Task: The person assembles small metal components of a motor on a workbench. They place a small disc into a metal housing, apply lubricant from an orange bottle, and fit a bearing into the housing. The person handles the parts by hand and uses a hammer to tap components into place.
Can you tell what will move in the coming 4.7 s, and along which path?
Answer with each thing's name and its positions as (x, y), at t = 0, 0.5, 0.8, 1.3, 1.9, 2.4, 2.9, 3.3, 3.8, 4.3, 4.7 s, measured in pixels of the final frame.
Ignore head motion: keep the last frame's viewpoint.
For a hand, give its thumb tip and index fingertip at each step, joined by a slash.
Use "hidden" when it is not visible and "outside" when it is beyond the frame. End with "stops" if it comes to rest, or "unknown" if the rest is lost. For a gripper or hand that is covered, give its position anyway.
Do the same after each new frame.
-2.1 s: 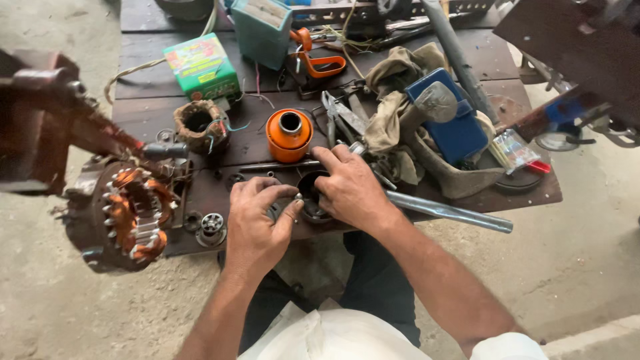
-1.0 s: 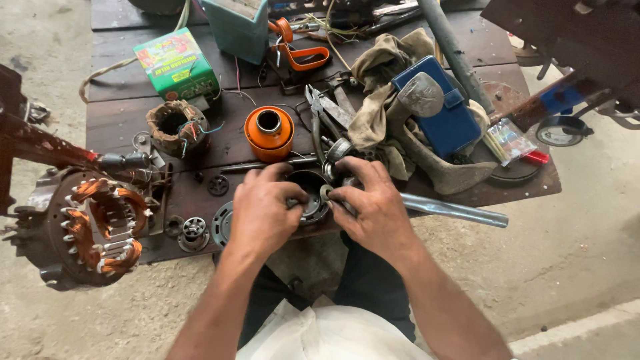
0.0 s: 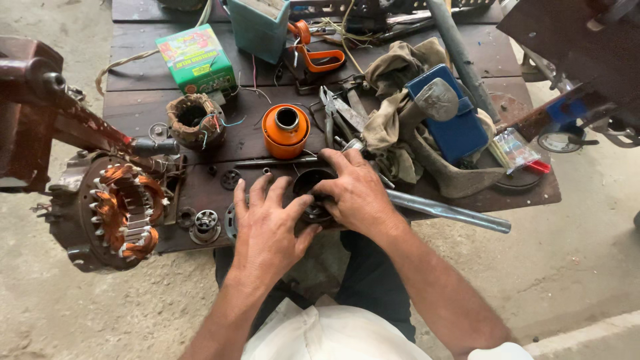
left hand: (314, 230)/(310, 197) (321, 231)/(315, 196) (322, 233)/(318, 196) (310, 206)/(311, 190) (312, 210)/(309, 202) (311, 214)/(313, 197) (315, 213)/(316, 201) (312, 211)/(311, 197) (315, 213)/(313, 193) (313, 209)/(307, 193) (222, 231)/(210, 193)
right hand: (325, 203)/(316, 188) (329, 208)/(326, 195) (331, 211)/(328, 197) (330, 202)/(320, 193) (325, 204)/(318, 193) (327, 202)/(324, 191) (325, 206)/(326, 193) (324, 206)/(326, 192) (326, 206)/(323, 191) (324, 202)/(322, 186) (342, 214)/(342, 197)

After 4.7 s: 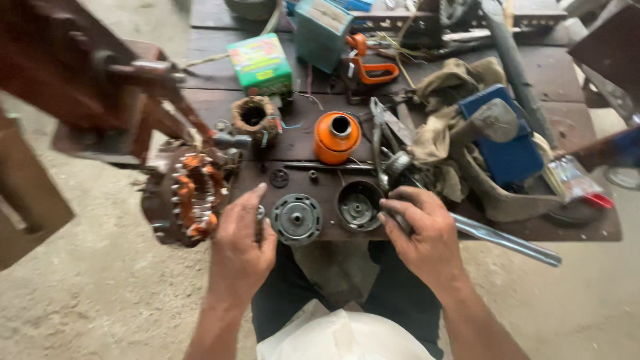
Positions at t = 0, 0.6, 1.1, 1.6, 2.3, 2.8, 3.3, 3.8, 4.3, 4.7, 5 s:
slotted round metal motor housing: (296, 219) (296, 219) (296, 219) (297, 222) (323, 265) (324, 266) (327, 256) (330, 254) (336, 256) (344, 255) (366, 250)
small cylindrical metal bushing: (313, 176) (313, 176) (287, 206) (253, 245) hidden hidden hidden hidden hidden hidden hidden
left hand: (267, 221)/(262, 184) (278, 198)/(272, 172) (311, 175)/(305, 167) (258, 248)/(255, 233) (313, 282)/(321, 264) (310, 278)/(324, 252) (340, 331)/(325, 250) (340, 316)/(326, 255) (346, 317)/(335, 256) (345, 320)/(337, 249) (268, 229)/(248, 195)
right hand: (383, 217)/(385, 201) (362, 233)/(367, 214) (351, 254)/(356, 234) (302, 253)/(270, 198) (340, 314)/(325, 220) (340, 315)/(326, 225) (331, 304)/(336, 214) (337, 305)/(337, 215) (340, 302)/(343, 216) (346, 299)/(351, 214) (364, 295)/(377, 210)

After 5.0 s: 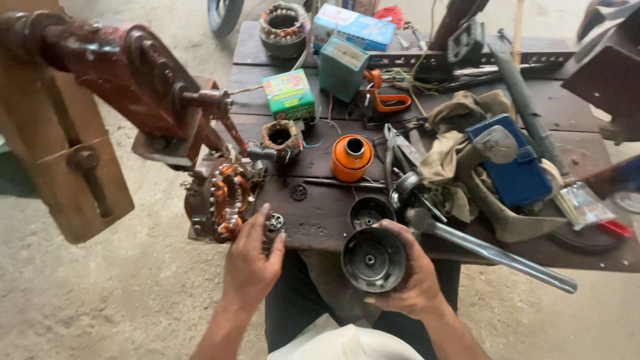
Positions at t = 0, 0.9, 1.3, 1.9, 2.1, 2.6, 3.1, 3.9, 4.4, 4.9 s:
slotted round metal motor housing: (373, 260) (366, 266) (367, 265) (358, 265) (354, 265) stops
dark flat ring washer: (259, 216) (259, 216) (259, 216) hidden hidden hidden (359, 263) hidden hidden hidden
left hand: (284, 237)/(268, 205) (277, 244)/(259, 215) (285, 234)/(266, 208) (262, 224)/(252, 200) (285, 238)/(279, 227) (346, 276)/(357, 265) (350, 276)/(363, 243) (345, 279)/(370, 246) (351, 283)/(367, 250) (353, 282)/(373, 245)
right hand: (371, 303)/(384, 224) (363, 307)/(376, 233) (364, 307)/(377, 232) (358, 307)/(369, 231) (355, 308)/(365, 230) (348, 312)/(361, 233) (347, 311)/(360, 235) (349, 312)/(363, 237) (347, 309)/(364, 239) (345, 307)/(367, 236)

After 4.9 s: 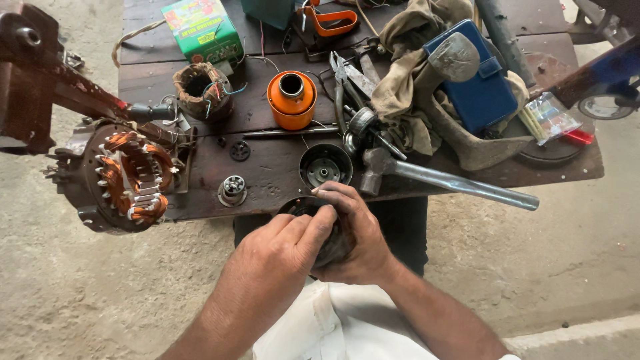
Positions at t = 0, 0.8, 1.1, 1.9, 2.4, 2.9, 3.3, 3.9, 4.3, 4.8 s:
orange lubricant bottle: (292, 100) (292, 100) (292, 100) (292, 100) (292, 100) (292, 100) (292, 100) (292, 100) (292, 100) (306, 111)
slotted round metal motor housing: (311, 232) (312, 230) (298, 232) (291, 234) (291, 234) (263, 221) (277, 197) (269, 194) stops
left hand: (308, 248)/(326, 205) (292, 239)/(286, 206) (280, 250)/(265, 200) (278, 250)/(266, 208) (279, 249)/(269, 208) (254, 238)/(242, 206) (276, 217)/(255, 192) (239, 195)/(222, 175) (294, 222)/(268, 202) (323, 241)/(313, 212)
right hand: (308, 271)/(322, 193) (305, 273)/(327, 193) (292, 274)/(315, 195) (289, 269)/(295, 237) (290, 272)/(287, 234) (305, 258)/(320, 202) (298, 231)/(293, 215) (319, 205)/(322, 180) (298, 137)/(324, 63) (302, 141)/(315, 77)

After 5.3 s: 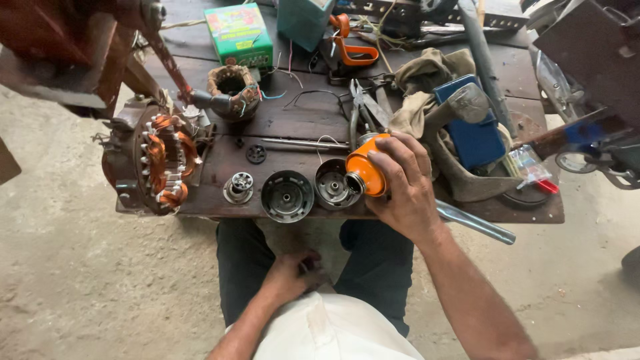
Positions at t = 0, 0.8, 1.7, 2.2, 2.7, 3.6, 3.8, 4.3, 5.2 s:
left hand: (318, 271)/(317, 258) (296, 266)/(292, 256) stops
right hand: (369, 191)/(372, 154) (371, 191)/(364, 161) (368, 188)/(361, 164) (369, 187)/(358, 163) (366, 187)/(356, 163) (363, 186)/(353, 163) (363, 186)/(353, 163) (361, 187)/(352, 164) (360, 177)/(352, 153)

